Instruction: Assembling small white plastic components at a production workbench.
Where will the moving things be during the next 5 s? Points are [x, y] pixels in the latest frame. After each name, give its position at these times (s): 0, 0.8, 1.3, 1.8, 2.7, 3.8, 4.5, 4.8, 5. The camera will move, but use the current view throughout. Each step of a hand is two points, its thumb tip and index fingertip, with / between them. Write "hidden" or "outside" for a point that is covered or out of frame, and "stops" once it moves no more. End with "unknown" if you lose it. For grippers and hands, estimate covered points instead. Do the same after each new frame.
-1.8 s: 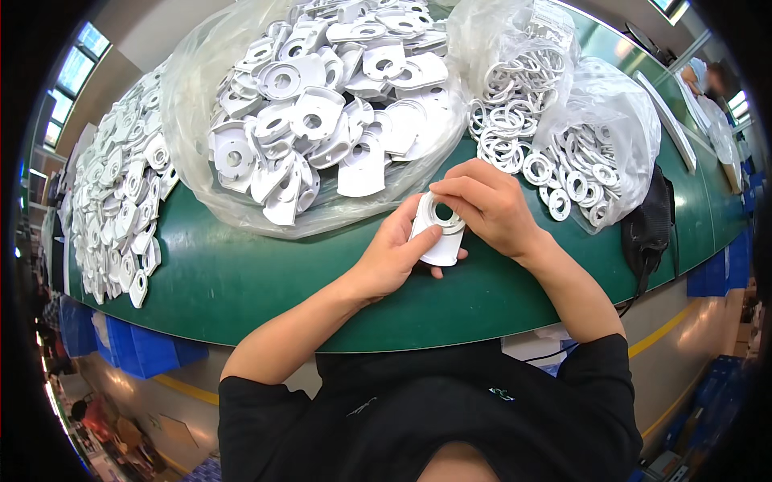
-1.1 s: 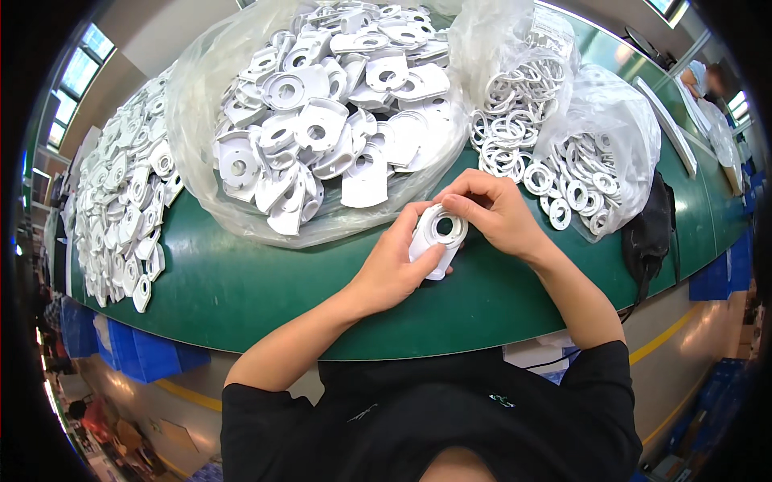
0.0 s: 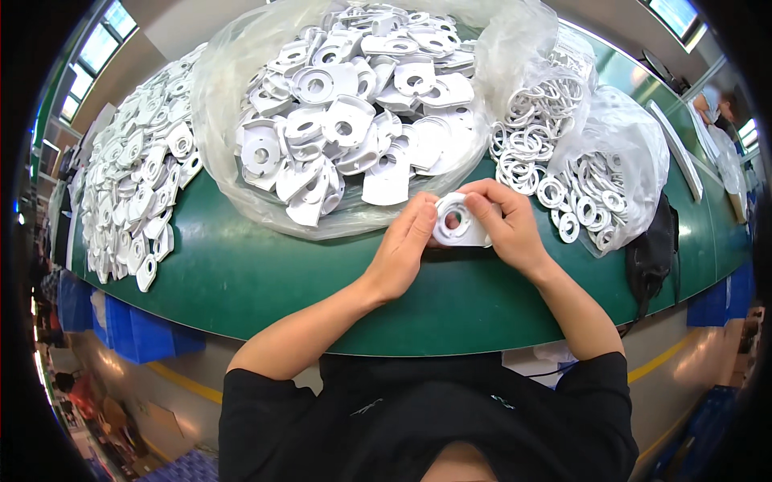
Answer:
white plastic plate with round hole: [462, 222] [455, 237] [459, 226] [462, 222] [114, 91] hidden hidden hidden hidden
white plastic plate with round hole: [347, 124] [347, 124] [347, 124] [347, 124] [347, 124] [358, 137] [448, 236] [449, 224] [448, 222]
thin white plastic ring: hidden hidden hidden hidden hidden hidden [538, 141] [552, 137] [475, 167]
flat white plastic washer: hidden hidden hidden hidden hidden [561, 188] [450, 219] [452, 208] [451, 206]
left hand: [435, 207]/[447, 218] [434, 208]/[432, 216] [458, 243]/[443, 212] [458, 244]/[445, 206] [110, 98]/[123, 99] [360, 129]/[353, 121] [442, 208]/[458, 212] [452, 232]/[458, 201] [453, 236]/[454, 197]
right hand: [470, 196]/[460, 197] [455, 217]/[456, 217] [457, 208]/[462, 210] [467, 203]/[466, 207] [477, 188]/[466, 199] [564, 191]/[570, 179] [532, 156]/[531, 144] [548, 140]/[543, 133] [500, 178]/[494, 167]

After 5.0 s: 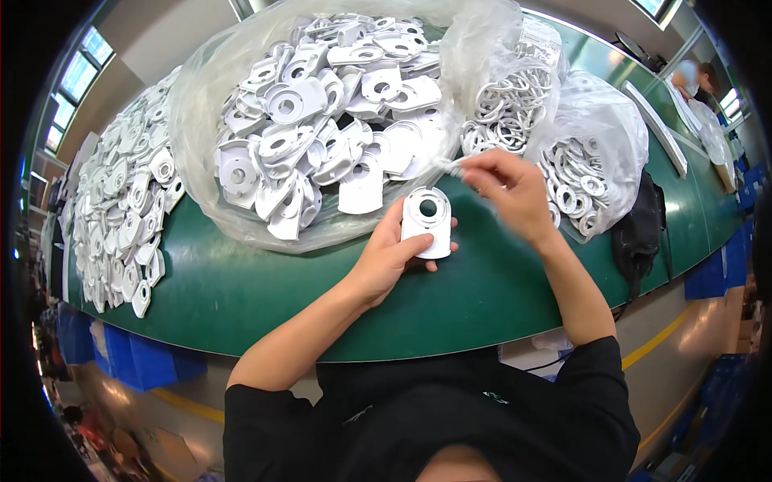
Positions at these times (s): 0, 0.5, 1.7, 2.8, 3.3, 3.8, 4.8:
white plastic plate with round hole: [427, 223] [424, 221] [431, 219] [437, 218] [429, 230] [116, 105] hidden
white plastic plate with round hole: [294, 101] [294, 101] [294, 101] [294, 101] [294, 101] [294, 101] [305, 90]
thin white plastic ring: [449, 166] [428, 204] [428, 201] [433, 204] [428, 213] hidden hidden
left hand: [432, 237]/[431, 198] [423, 227]/[428, 196] [415, 211]/[421, 215] [442, 236]/[426, 209] [430, 250]/[437, 215] [101, 113]/[114, 111] [294, 106]/[285, 96]
right hand: [475, 175]/[467, 165] [458, 223]/[441, 218] [456, 186]/[443, 189] [445, 194]/[445, 200] [445, 209]/[444, 215] [449, 198]/[444, 211] [543, 173]/[555, 172]

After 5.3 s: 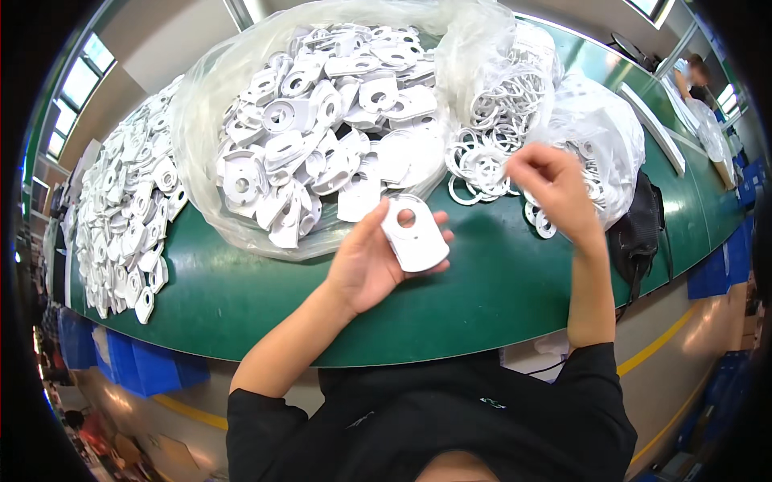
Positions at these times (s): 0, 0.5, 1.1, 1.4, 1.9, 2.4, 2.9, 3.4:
white plastic plate with round hole: [414, 234] [423, 250] [422, 239] [417, 232] [416, 230] [408, 229] [423, 246] [428, 264]
thin white plastic ring: hidden [470, 165] [514, 137] [429, 194] [419, 215] [412, 213] [432, 236] [433, 252]
flat white plastic washer: [511, 176] [423, 234] [424, 224] [419, 218] hidden hidden hidden hidden
left hand: [381, 198]/[419, 209] [419, 229]/[432, 225] [430, 249]/[430, 217] [419, 249]/[423, 209] [412, 230]/[422, 210] [407, 225]/[418, 209] [430, 257]/[430, 226] [416, 240]/[412, 248]
right hand: [509, 175]/[510, 179] [474, 178]/[472, 164] [516, 136]/[507, 131] [464, 205]/[455, 197] [456, 232]/[439, 219] [444, 237]/[429, 223] [439, 221]/[429, 215] [436, 230]/[440, 230]

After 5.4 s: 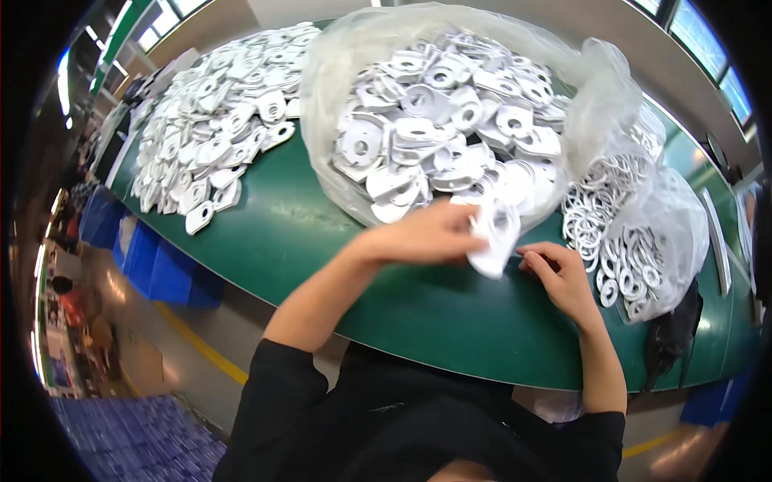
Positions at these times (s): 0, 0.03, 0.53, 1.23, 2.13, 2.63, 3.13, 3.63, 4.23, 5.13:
white plastic plate with round hole: [493, 237] [481, 208] hidden hidden hidden hidden hidden hidden hidden hidden
white plastic plate with round hole: [419, 130] [419, 130] [419, 130] [432, 112] [505, 267] [504, 256] [509, 256] [513, 273] [509, 278] [526, 256]
thin white plastic ring: [498, 222] [482, 190] hidden hidden hidden hidden hidden hidden hidden hidden
thin white plastic ring: hidden hidden hidden hidden [571, 227] [608, 215] [596, 208] [526, 262] [524, 266] [521, 244]
flat white plastic washer: hidden hidden hidden [607, 255] [508, 251] [508, 242] [514, 243] hidden hidden hidden
left hand: [480, 239]/[475, 227] [465, 207]/[456, 202] [296, 50]/[272, 42] [440, 127]/[419, 124] [513, 256]/[520, 248] [511, 248]/[515, 239] [508, 275]/[518, 237] [508, 281]/[524, 253] [514, 277]/[525, 251] [516, 258]/[518, 246]
right hand: [527, 256]/[519, 251] [529, 256]/[521, 251] [520, 263]/[517, 254] [610, 250]/[617, 249] [565, 233]/[574, 240] [608, 219]/[608, 219] [602, 210]/[596, 200] [531, 254]/[528, 242] [527, 252]/[526, 239] [545, 232]/[531, 239]

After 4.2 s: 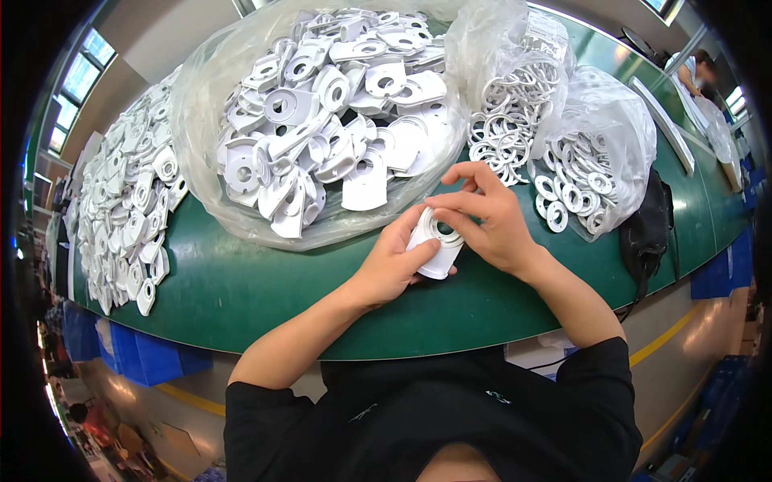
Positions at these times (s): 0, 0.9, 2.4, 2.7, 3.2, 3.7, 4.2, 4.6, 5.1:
white plastic plate with round hole: [435, 243] [445, 215] [434, 223] [447, 228] [435, 231] hidden hidden hidden hidden
white plastic plate with round hole: [146, 296] [146, 296] [146, 296] [146, 296] [146, 296] [146, 296] [148, 295] [128, 256] hidden
thin white plastic ring: [445, 227] [435, 204] [435, 206] [448, 211] [441, 216] hidden hidden hidden hidden
left hand: [439, 241]/[446, 208] [432, 222]/[433, 207] [435, 243]/[420, 211] [440, 253]/[426, 220] [424, 250]/[429, 214] [129, 119]/[140, 128] [169, 278]/[145, 283] [146, 244]/[118, 243] [110, 161]/[84, 169]
right hand: [443, 210]/[437, 197] [456, 182]/[446, 194] [442, 217]/[450, 203] [454, 200]/[470, 209] [453, 227]/[447, 221] [454, 207]/[445, 208] [450, 207]/[442, 210] [454, 197]/[447, 197] [458, 206]/[454, 204]

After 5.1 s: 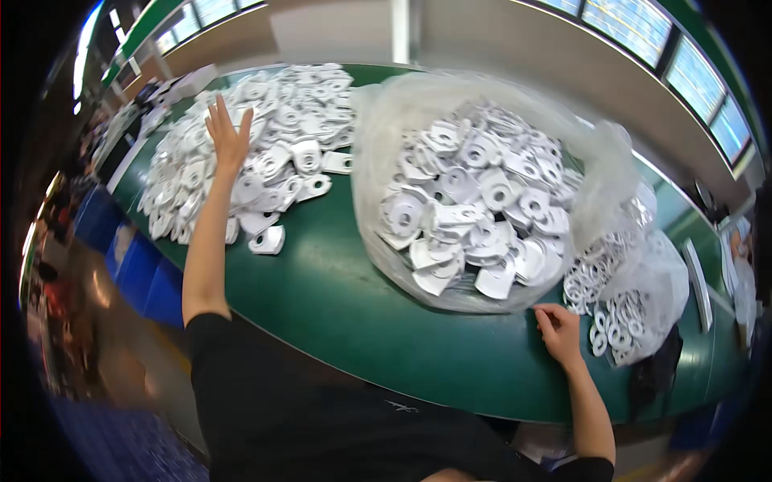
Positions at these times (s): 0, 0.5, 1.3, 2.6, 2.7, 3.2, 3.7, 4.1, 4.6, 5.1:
white plastic plate with round hole: [458, 216] [458, 216] [475, 218] [513, 308] [514, 307] [521, 310] [522, 324] [525, 338] [522, 333] [516, 347]
thin white plastic ring: hidden hidden hidden hidden [577, 286] [599, 267] [538, 320] [534, 329] [532, 324] [525, 338]
flat white plastic washer: hidden hidden [622, 291] [516, 295] [517, 295] [523, 298] [528, 313] hidden hidden hidden
left hand: [252, 113]/[218, 97] [449, 260]/[450, 216] [461, 227]/[467, 220] [514, 296]/[522, 291] [514, 296]/[522, 292] [524, 311]/[527, 293] [520, 334]/[532, 304] [519, 346]/[539, 322] [525, 334]/[535, 315] [521, 327]/[511, 335]
right hand: [539, 313]/[536, 311] [598, 298]/[599, 294] [618, 288]/[626, 282] [563, 292]/[572, 277] [576, 286]/[583, 277] [608, 271]/[601, 267] [541, 315]/[539, 305] [533, 323]/[534, 315] [538, 314]/[537, 308] [528, 325]/[527, 325]

